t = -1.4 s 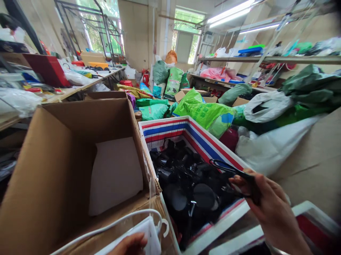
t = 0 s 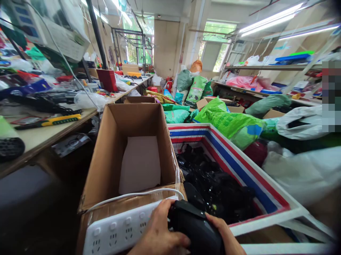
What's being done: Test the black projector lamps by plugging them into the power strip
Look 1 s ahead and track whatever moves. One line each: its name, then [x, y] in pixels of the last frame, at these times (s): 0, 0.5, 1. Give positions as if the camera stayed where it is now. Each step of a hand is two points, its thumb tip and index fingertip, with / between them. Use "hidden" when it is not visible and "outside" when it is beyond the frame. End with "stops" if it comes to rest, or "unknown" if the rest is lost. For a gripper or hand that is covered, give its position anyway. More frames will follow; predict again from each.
black projector lamp with cord: [194, 227] [193, 220] [145, 193]
left hand: [185, 242]/[180, 206] [179, 235]/[180, 213] [128, 208]/[115, 198]

